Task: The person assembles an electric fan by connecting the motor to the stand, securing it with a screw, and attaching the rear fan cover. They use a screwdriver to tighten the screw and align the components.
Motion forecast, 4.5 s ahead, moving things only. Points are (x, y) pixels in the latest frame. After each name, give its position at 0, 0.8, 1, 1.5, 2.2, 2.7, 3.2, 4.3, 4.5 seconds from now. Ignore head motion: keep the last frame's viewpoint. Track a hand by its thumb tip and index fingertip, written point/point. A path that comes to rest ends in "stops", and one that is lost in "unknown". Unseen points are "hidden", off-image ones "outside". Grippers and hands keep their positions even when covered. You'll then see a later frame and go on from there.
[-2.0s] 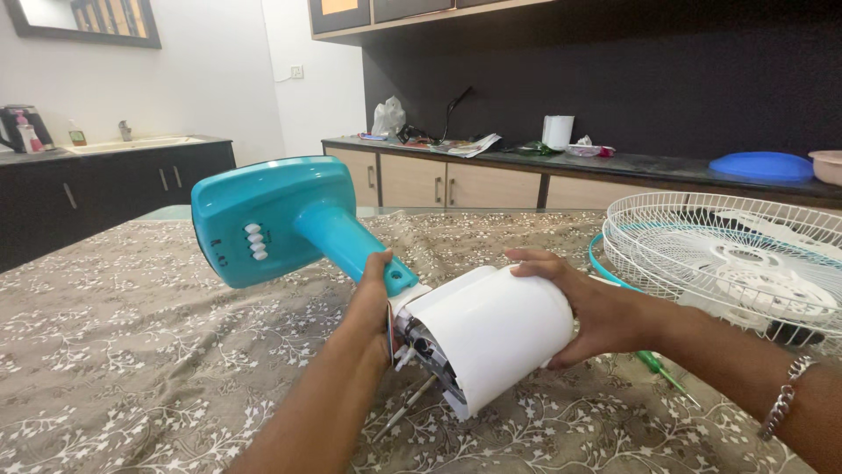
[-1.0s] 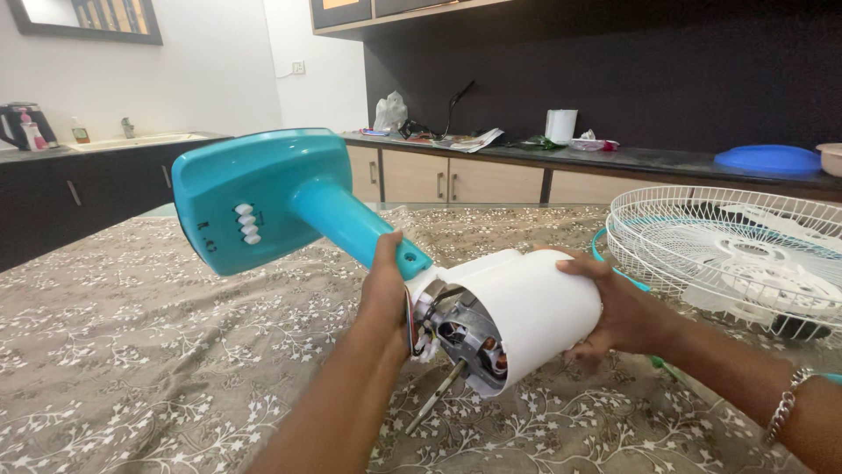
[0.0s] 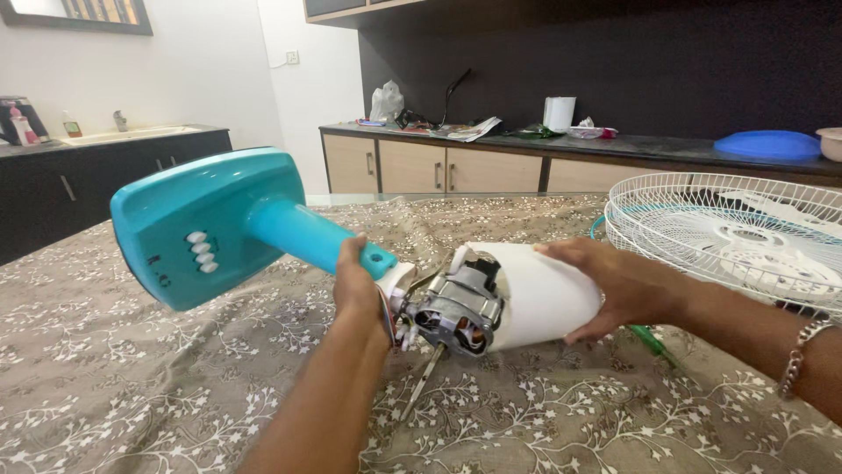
teal fan stand with motor: (296, 232) (305, 273) (302, 289) (308, 279) (310, 278) (300, 275) (303, 277) (305, 278) (298, 279)
white cylindrical motor housing: (537, 295) outside outside outside stops
round white perforated motor cover: (779, 273) (779, 273) (779, 273) (790, 261) (775, 155) (580, 270) (511, 298) (455, 264) (410, 243)
left hand: (362, 232)/(382, 250) (393, 254)/(396, 291) (391, 263)/(399, 295) (415, 273)/(419, 293) (497, 339)/(473, 310) (417, 317)/(417, 293) (428, 309)/(424, 271) (429, 278)/(427, 266) (388, 248)/(396, 244)
right hand: (574, 344)/(541, 245) (789, 212)/outside (793, 222)/(841, 170) (771, 251)/(802, 229) (799, 136)/(781, 152) (593, 242)/(583, 241) (560, 309)/(523, 281) (541, 370)/(517, 329) (533, 361)/(511, 343)

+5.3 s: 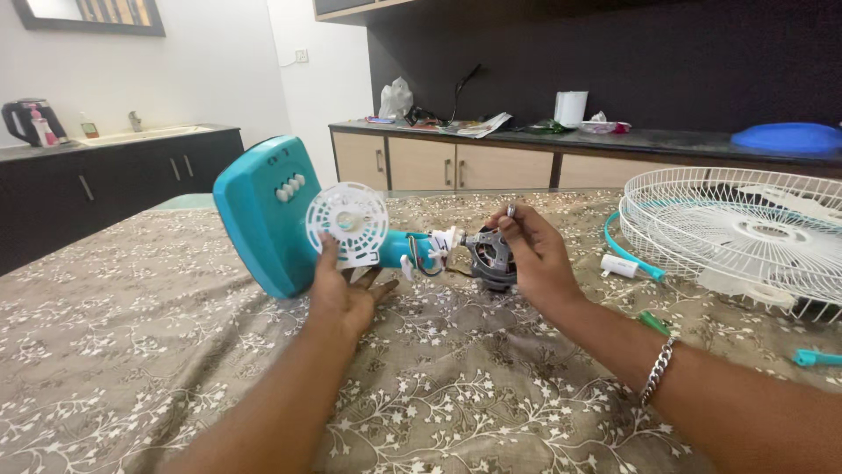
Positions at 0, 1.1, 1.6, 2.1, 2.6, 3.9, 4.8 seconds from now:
teal fan stand with motor: (345, 245) (313, 283) (323, 287) (312, 295) (318, 292) (305, 298) (306, 297)
round white perforated motor cover: (347, 222) (555, 222) (554, 260) (548, 310) (554, 302) (535, 288) (537, 290)
left hand: (326, 233)/(348, 236) (512, 199)/(506, 200) (531, 237)/(516, 219) (527, 285)/(514, 245) (559, 327)/(529, 249) (529, 303)/(537, 239) (539, 302)/(536, 265)
right hand: (507, 222)/(495, 223) (560, 258)/(551, 239) (540, 311)/(538, 282) (544, 348)/(543, 299) (542, 329)/(541, 286) (531, 340)/(548, 257) (538, 331)/(547, 258)

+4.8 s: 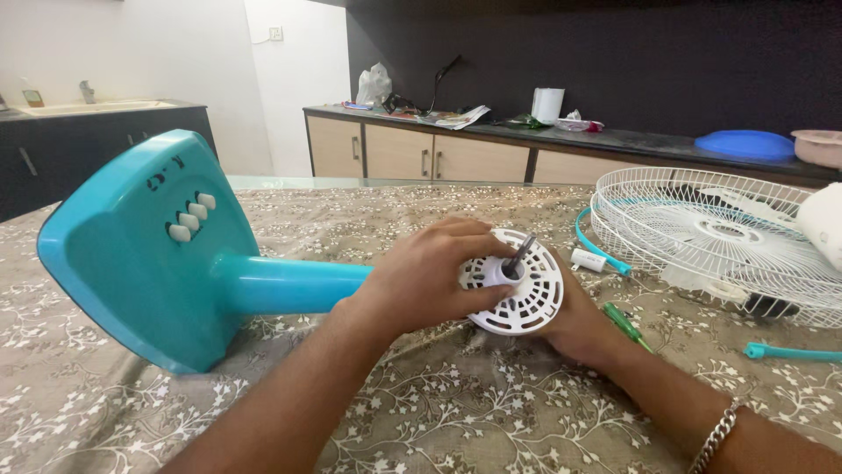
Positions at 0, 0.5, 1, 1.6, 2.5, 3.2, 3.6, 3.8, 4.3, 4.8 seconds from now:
small metal screw: hidden hidden hidden hidden hidden hidden hidden hidden (630, 278) (567, 227)
left hand: (513, 295)/(510, 256) (517, 286)/(519, 254) (532, 286)/(515, 257) (527, 278)/(506, 263) (523, 274)/(510, 261) (519, 269)/(510, 260) (519, 274)/(511, 263) stops
right hand: (509, 323)/(521, 249) (513, 322)/(524, 249) (511, 320)/(523, 251) (507, 326)/(519, 254) (509, 329)/(519, 270) (627, 302)/(632, 305) (630, 314)/(637, 311) (631, 313)/(642, 321) (632, 288)/(642, 301) (578, 235)/(569, 227)

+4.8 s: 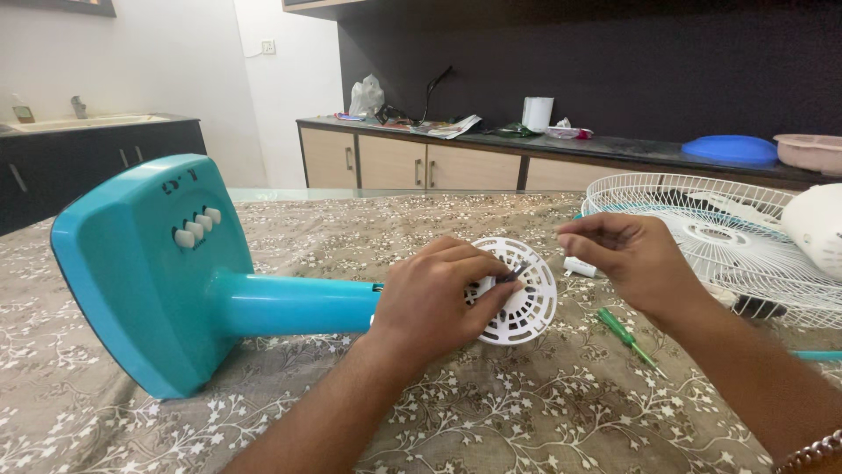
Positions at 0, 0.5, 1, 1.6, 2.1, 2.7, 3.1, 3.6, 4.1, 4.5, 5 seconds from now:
green-handled screwdriver: (628, 338) (628, 338) (628, 338) (628, 338) (628, 338) (628, 338) (628, 338) (628, 338) (628, 338) (620, 320) (557, 234)
small metal screw: (558, 237) (504, 258) (506, 260) hidden hidden hidden hidden hidden hidden hidden hidden
right hand: (569, 245)/(559, 237) (516, 269)/(511, 254) (521, 274)/(516, 257) (521, 284)/(510, 263) (519, 285)/(508, 264) (515, 274)/(504, 252) (517, 276)/(506, 261) (510, 269)/(518, 258) (624, 303)/(645, 312) (611, 324)/(612, 318) (561, 220)/(560, 210)

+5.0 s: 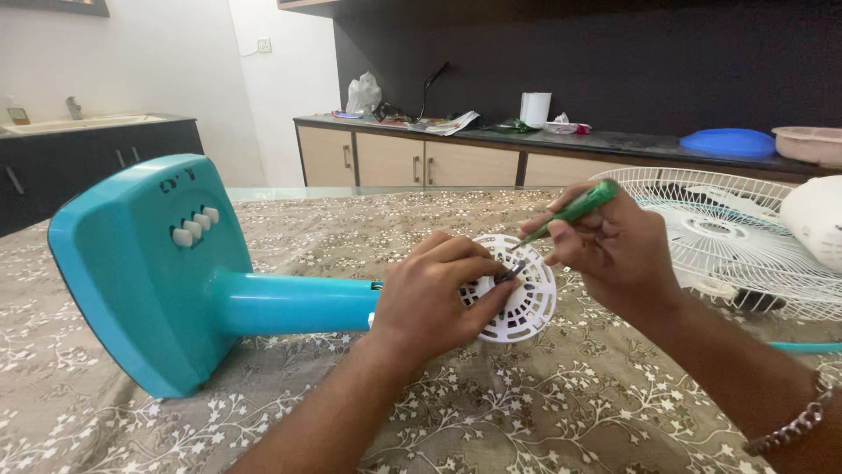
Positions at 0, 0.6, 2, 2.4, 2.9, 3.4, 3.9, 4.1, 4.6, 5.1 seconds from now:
green-handled screwdriver: (559, 219) (544, 227) (549, 234) (547, 234) (530, 226) (520, 223) (531, 216) (528, 219) (527, 222) (519, 227)
right hand: (561, 212)/(560, 202) (545, 232)/(539, 222) (552, 242)/(543, 232) (551, 242)/(542, 232) (533, 244)/(520, 216) (531, 236)/(523, 178) (545, 221)/(551, 159) (543, 225)/(547, 166) (541, 228)/(546, 173) (533, 231)/(527, 182)

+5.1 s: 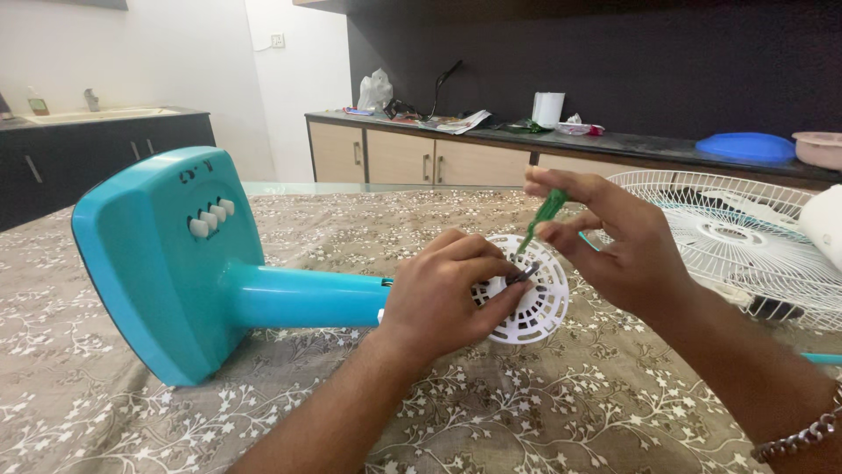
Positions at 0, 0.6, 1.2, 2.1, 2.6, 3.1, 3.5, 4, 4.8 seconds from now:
green-handled screwdriver: (539, 221) (532, 230) (537, 226) (525, 247) (533, 244) (536, 238) (524, 248) (529, 239) (541, 221)
right hand: (545, 230)/(541, 180) (539, 225)/(532, 192) (555, 218)/(540, 186) (525, 251)/(522, 222) (531, 239)/(529, 205) (551, 234)/(539, 202) (528, 246)/(526, 219) (535, 243)/(541, 211) (539, 216)/(552, 182)

